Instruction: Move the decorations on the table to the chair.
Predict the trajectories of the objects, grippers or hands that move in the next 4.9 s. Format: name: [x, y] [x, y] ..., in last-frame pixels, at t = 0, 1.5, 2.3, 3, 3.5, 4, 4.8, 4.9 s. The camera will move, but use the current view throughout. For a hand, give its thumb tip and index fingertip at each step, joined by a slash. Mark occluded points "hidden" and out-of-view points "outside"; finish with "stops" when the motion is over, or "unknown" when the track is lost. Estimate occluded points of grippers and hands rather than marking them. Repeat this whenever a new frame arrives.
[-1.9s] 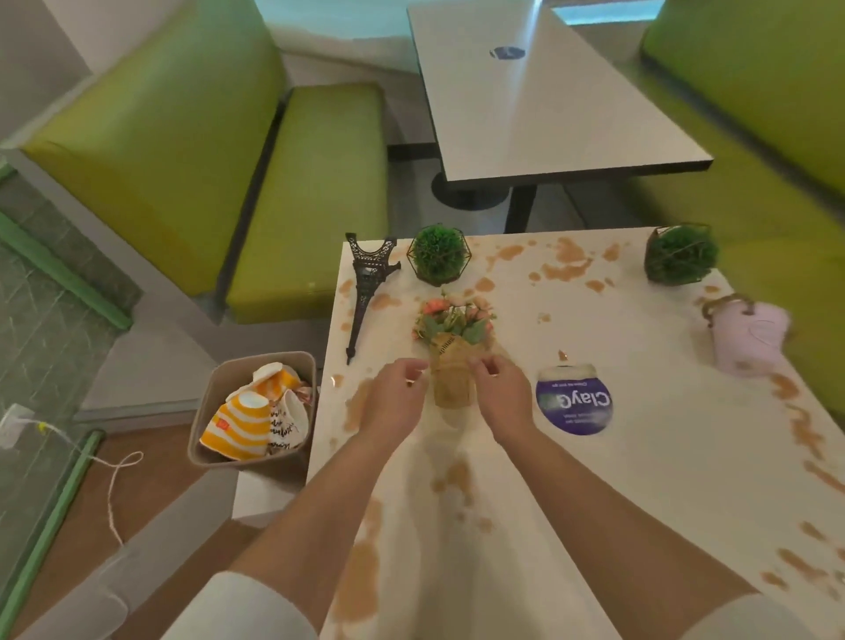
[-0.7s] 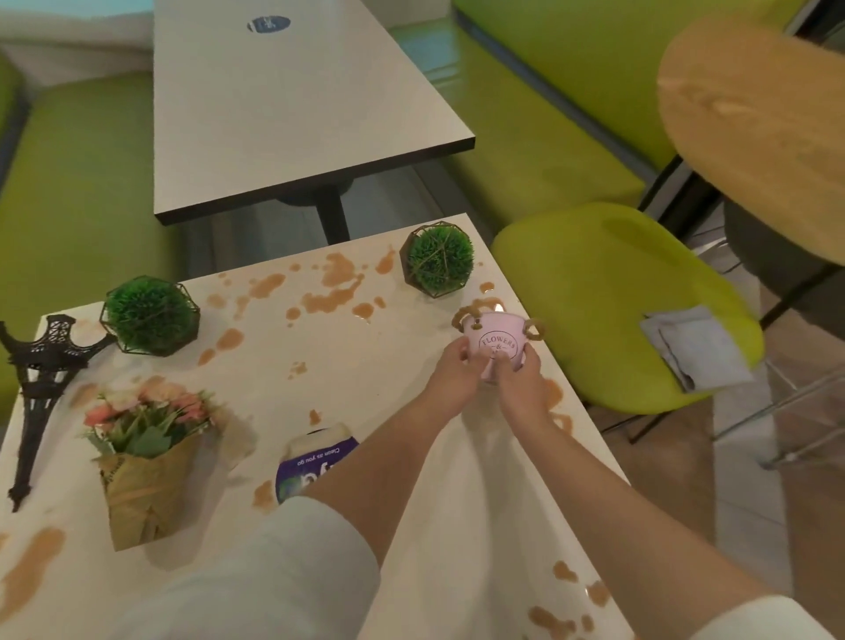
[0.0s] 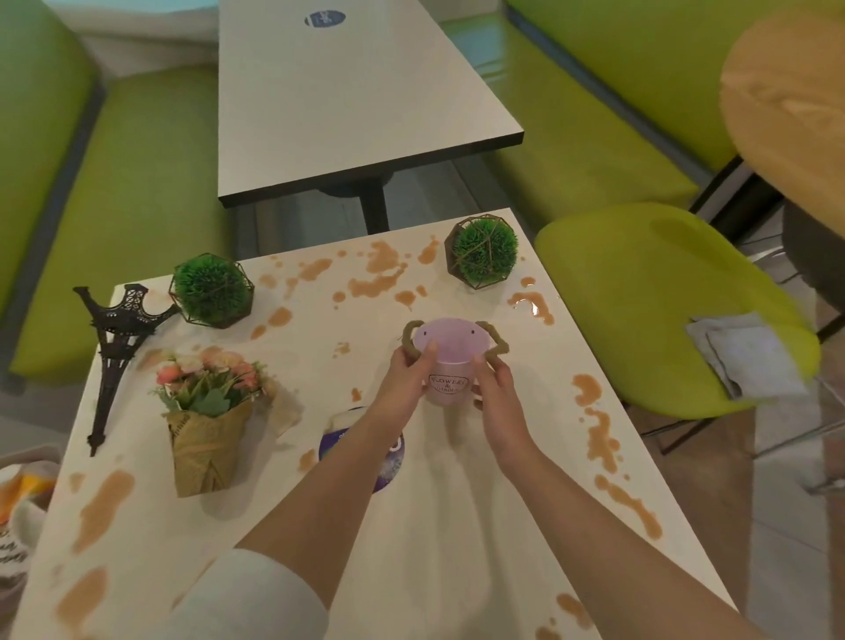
peach flower bouquet in brown wrap: [209, 413] [207, 404] [277, 360] [422, 304] [425, 330] [431, 351] [527, 324] [578, 320]
pink bucket pot with rope handles: [450, 359] [423, 370] [423, 370] [446, 371] [453, 384] [434, 397] [513, 427] [550, 427]
left hand: [439, 343]/[438, 344] [210, 441]/[181, 433] [282, 449]/[261, 399] [468, 365]/[429, 336] [457, 391]/[420, 346] [450, 412]/[404, 362] [557, 435]/[478, 339] [613, 437]/[522, 331]
right hand: [476, 357]/[478, 354] [224, 449]/[230, 444] [321, 372]/[344, 345] [469, 320]/[444, 319] [463, 358]/[451, 366] [474, 376]/[460, 366] [596, 395]/[567, 377] [640, 398]/[609, 380]

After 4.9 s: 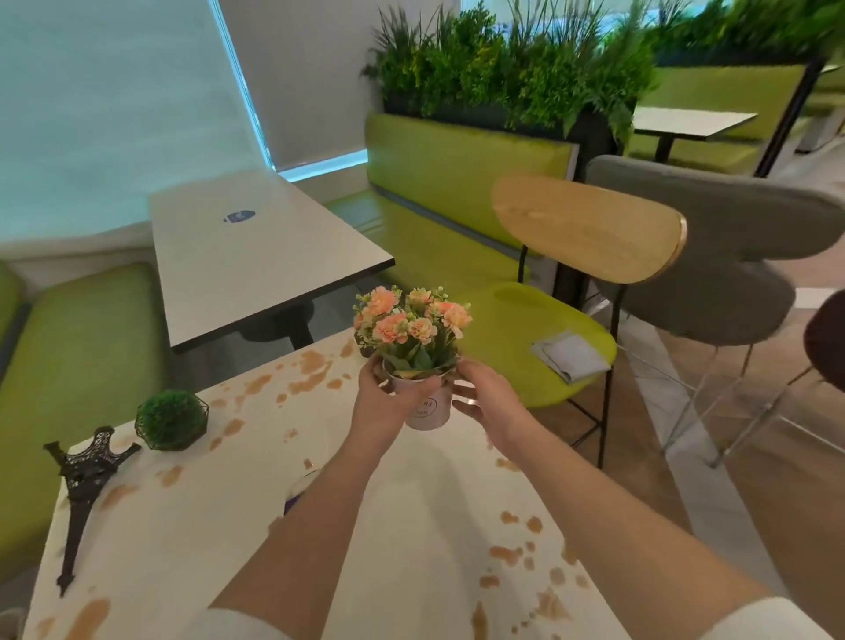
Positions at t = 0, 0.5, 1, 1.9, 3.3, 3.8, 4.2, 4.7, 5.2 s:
peach flower bouquet in brown wrap: [413, 333] [517, 276] [541, 269] [495, 260] [502, 258] stops
pink bucket pot with rope handles: [426, 404] [525, 343] [548, 327] [503, 299] stops
green grass ball in wire frame: [383, 334] [383, 334] [383, 334] [383, 334] [383, 334] [382, 337] [379, 343] [429, 321] [459, 312]
left hand: [440, 379]/[392, 351] [552, 318]/[517, 305] [569, 307]/[531, 292] [517, 281]/[484, 279] [438, 309]/[435, 311] [400, 329]/[358, 350] [400, 329]/[362, 345] [453, 291]/[409, 317] [471, 297]/[455, 299]
right hand: [455, 362]/[444, 362] [556, 302]/[541, 304] [571, 294]/[559, 291] [518, 279]/[512, 272] [476, 308]/[476, 310] [410, 314]/[403, 311] [404, 332]/[394, 320] [441, 299]/[446, 300] [483, 293]/[479, 287]

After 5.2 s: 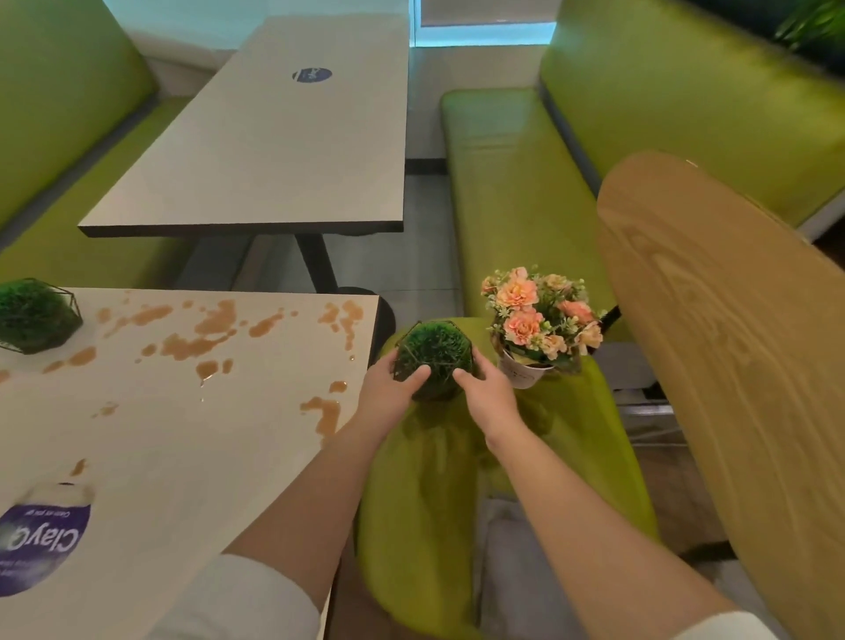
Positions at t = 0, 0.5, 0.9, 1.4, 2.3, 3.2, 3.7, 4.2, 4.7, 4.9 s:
green grass ball in wire frame: [34, 315] [34, 315] [34, 315] [34, 315] [34, 315] [34, 315] [29, 315] [3, 327] [89, 373] [180, 395]
left hand: [429, 363]/[414, 345] [437, 374]/[420, 354] [420, 376]/[393, 363] [221, 441]/[220, 418] outside outside outside/[4, 319] outside [52, 360]/[61, 356] [141, 382]/[150, 372]
right hand: [459, 363]/[474, 342] [456, 365]/[481, 349] [454, 370]/[481, 354] [304, 435]/[332, 401] outside outside/[23, 318] [26, 297]/[64, 309] [4, 316]/[31, 313] [85, 366]/[117, 361] [176, 393]/[208, 389]

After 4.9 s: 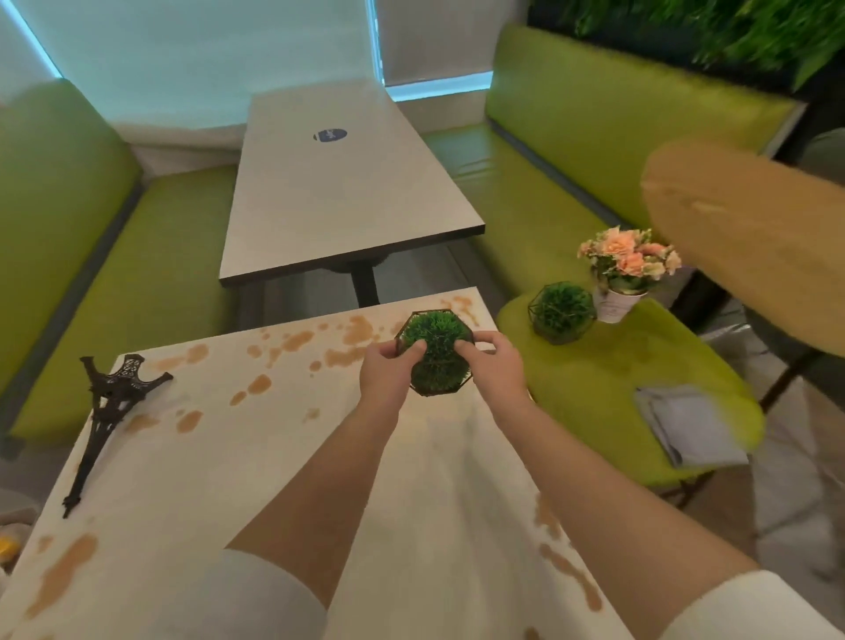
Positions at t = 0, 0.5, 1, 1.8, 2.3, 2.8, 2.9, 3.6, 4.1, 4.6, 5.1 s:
green grass ball in wire frame: [436, 351] [605, 342] [638, 335] stops
black Eiffel Tower model: [110, 406] [110, 406] [110, 406] [110, 406] [110, 406] [110, 406] [110, 406] [110, 406] [113, 403] [75, 384] [124, 387]
left hand: [419, 341]/[401, 344] [609, 328]/[571, 327] [649, 343]/[602, 330] [633, 335]/[602, 328] [548, 320]/[528, 313] [290, 383]/[281, 374] [231, 401]/[227, 392] [57, 494]/[56, 481] [74, 488]/[69, 478] [8, 416]/[4, 420] [13, 365]/[13, 368]
right hand: [457, 338]/[466, 335] [641, 332]/[647, 333] [670, 325]/[675, 325] [671, 333]/[674, 332] [592, 321]/[584, 311] [341, 383]/[339, 368] [290, 396]/[291, 381] [130, 462]/[128, 453] [135, 446]/[127, 443] [114, 430]/[101, 428] [120, 403]/[119, 374]

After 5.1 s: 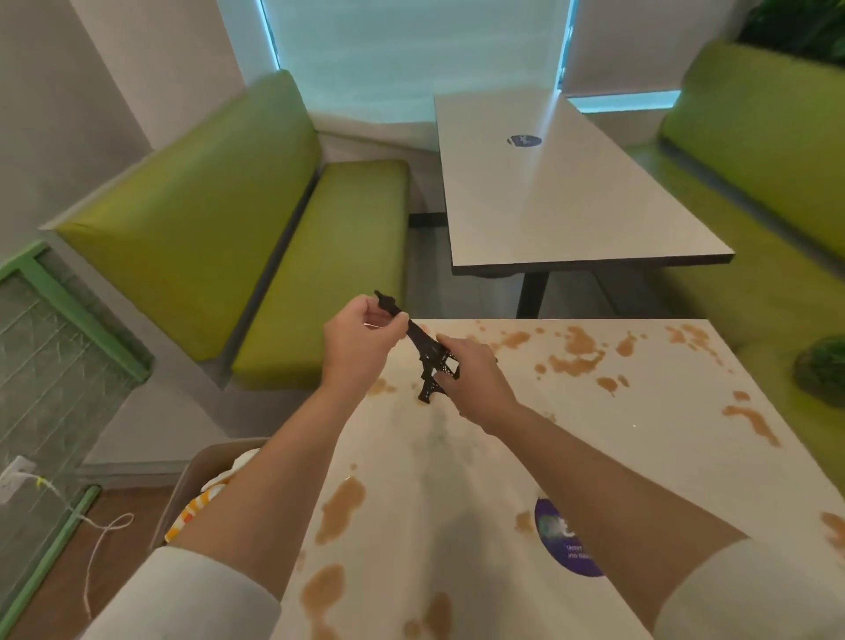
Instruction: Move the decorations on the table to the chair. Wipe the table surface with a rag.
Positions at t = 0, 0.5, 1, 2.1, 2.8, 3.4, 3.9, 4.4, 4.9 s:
black Eiffel Tower model: [429, 354] [603, 392] [833, 443] outside outside stops
left hand: [406, 317]/[396, 320] [624, 320]/[612, 314] outside outside outside outside outside outside outside
right hand: [438, 370]/[434, 341] [615, 397]/[625, 363] outside outside outside outside outside outside outside

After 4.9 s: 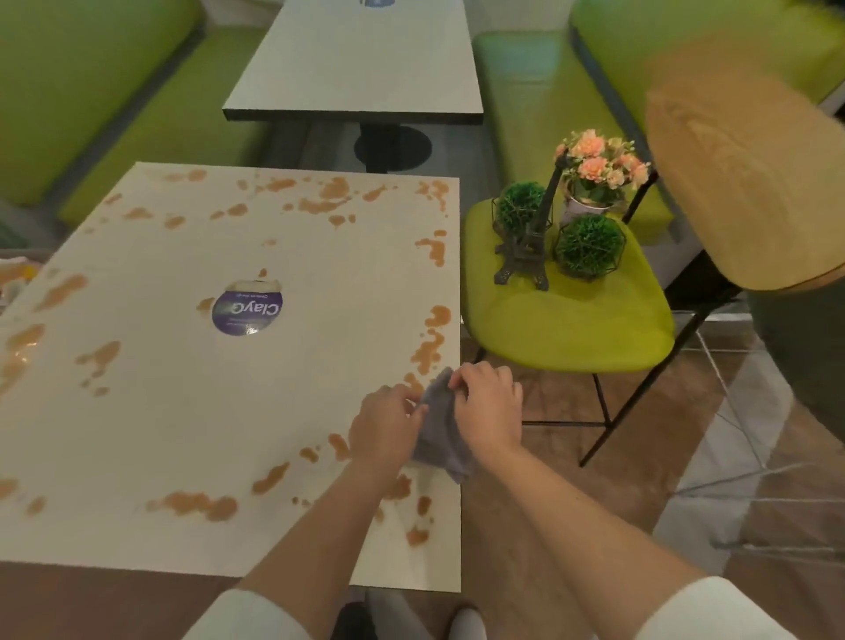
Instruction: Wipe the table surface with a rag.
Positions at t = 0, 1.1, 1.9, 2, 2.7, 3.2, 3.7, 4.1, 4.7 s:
gray rag: [442, 425] [443, 346] [439, 331] [442, 315] [435, 314] [422, 327] [420, 386] [421, 404] [432, 386]
left hand: [423, 398]/[419, 397] [367, 311]/[373, 309] [356, 323]/[365, 306] [356, 321]/[365, 306] [358, 314]/[351, 294] [346, 319]/[353, 299] [353, 362]/[340, 331] [349, 378]/[326, 345] [347, 379]/[327, 349]
right hand: [463, 384]/[453, 384] [423, 334]/[430, 314] [412, 320]/[420, 299] [422, 301]/[435, 285] [410, 303]/[415, 283] [394, 318]/[392, 296] [388, 382]/[388, 356] [396, 404]/[387, 375] [401, 385]/[402, 357]

